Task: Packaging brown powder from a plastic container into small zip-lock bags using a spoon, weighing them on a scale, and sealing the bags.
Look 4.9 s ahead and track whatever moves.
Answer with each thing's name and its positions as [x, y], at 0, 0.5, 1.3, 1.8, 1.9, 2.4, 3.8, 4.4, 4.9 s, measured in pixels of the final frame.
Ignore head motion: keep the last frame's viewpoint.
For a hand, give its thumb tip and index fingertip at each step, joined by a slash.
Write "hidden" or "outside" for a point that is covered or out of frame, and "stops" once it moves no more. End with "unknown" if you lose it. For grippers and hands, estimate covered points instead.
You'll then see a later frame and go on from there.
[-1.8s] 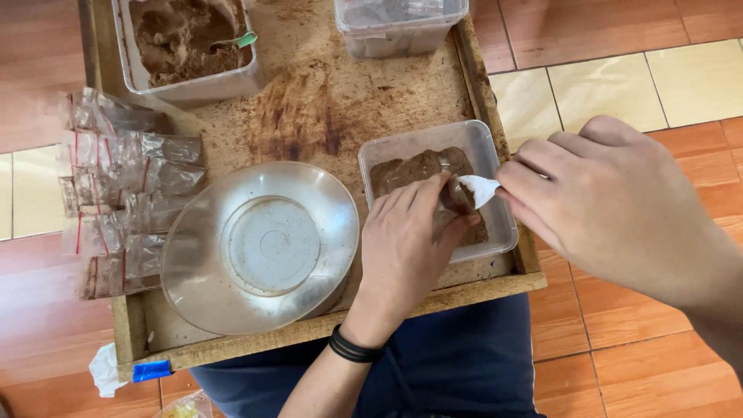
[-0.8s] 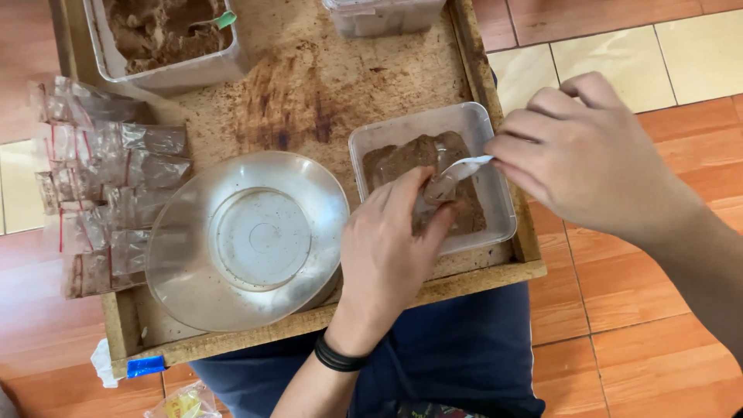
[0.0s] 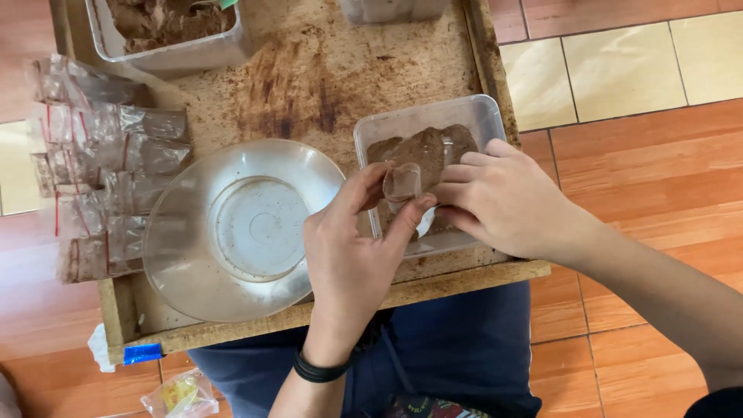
white plastic spoon: [428, 216] [462, 191] [530, 155] [513, 169] [511, 170] [524, 156] [478, 213] [479, 216] [493, 211]
small clear zip-lock bag: [399, 189] [393, 191] [433, 195] [442, 192] [440, 193] [432, 192] [429, 186] [459, 196] [488, 173]
left hand: [429, 203]/[391, 167] [425, 209]/[387, 164] [467, 205]/[428, 169] [466, 202]/[429, 169] [463, 202]/[428, 166] [459, 197]/[418, 163] [465, 200]/[425, 176] [433, 206]/[436, 184] [458, 207]/[441, 163]
right hand: [443, 213]/[443, 197] [472, 199]/[470, 183] [549, 165]/[554, 147] [535, 167]/[538, 157] [532, 164]/[538, 161] [552, 152]/[562, 142] [453, 220]/[454, 187] [486, 204]/[481, 186] [512, 186]/[516, 170]

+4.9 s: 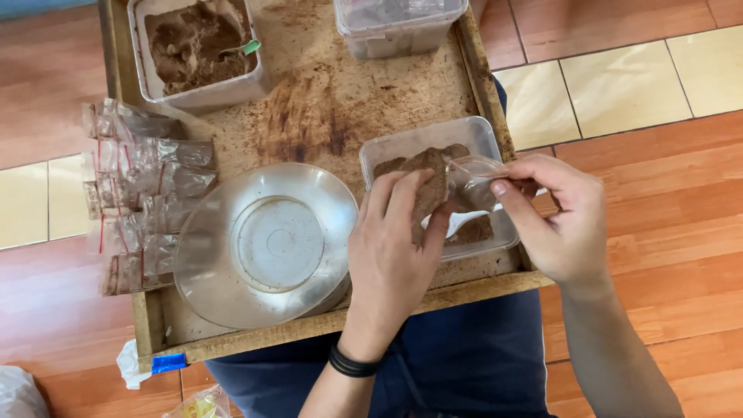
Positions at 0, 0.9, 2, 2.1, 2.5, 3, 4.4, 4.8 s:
white plastic spoon: [481, 214] [470, 220] [467, 222] [466, 222] [464, 224] [458, 227] [468, 221] [459, 222]
small clear zip-lock bag: [474, 180] [486, 169] [471, 203] [461, 197] [452, 202] [435, 215] [435, 211] [417, 216]
left hand: [446, 209]/[427, 170] [427, 205]/[419, 203] [457, 222]/[446, 204] [450, 222]/[440, 205] [444, 230]/[436, 216] [429, 230]/[423, 211] [408, 236]/[404, 221] [400, 235]/[399, 220]
right hand: [496, 191]/[497, 176] [497, 212]/[511, 159] [473, 218]/[465, 202] [473, 219]/[468, 206] [473, 218]/[471, 193] [481, 208]/[486, 190] [494, 193]/[499, 180] [475, 195]/[481, 178]

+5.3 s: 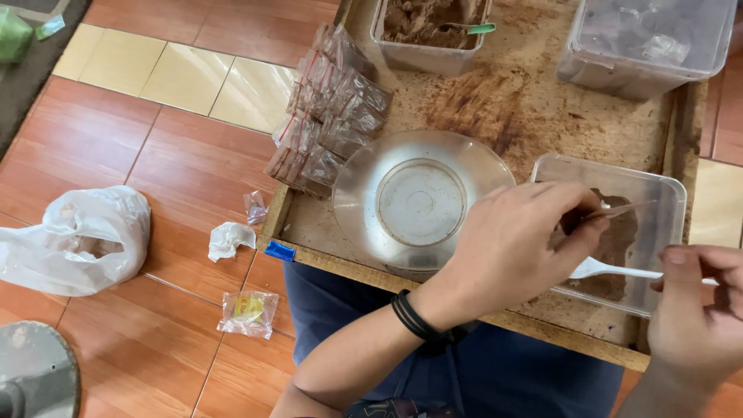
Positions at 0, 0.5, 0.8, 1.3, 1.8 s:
white plastic spoon: [627, 272] [610, 270] [618, 267] [607, 266] [602, 254]
small clear zip-lock bag: [609, 212] [498, 147] [345, 46] [351, 45] [299, 35]
left hand: [598, 229]/[593, 214] [479, 147]/[476, 132] [328, 57]/[324, 61] [343, 44]/[332, 52] [392, 58]/[392, 68]
right hand: [679, 250]/[682, 253] [618, 269]/[620, 258] [602, 269]/[604, 260] [580, 279]/[580, 271] [592, 258]/[603, 249]

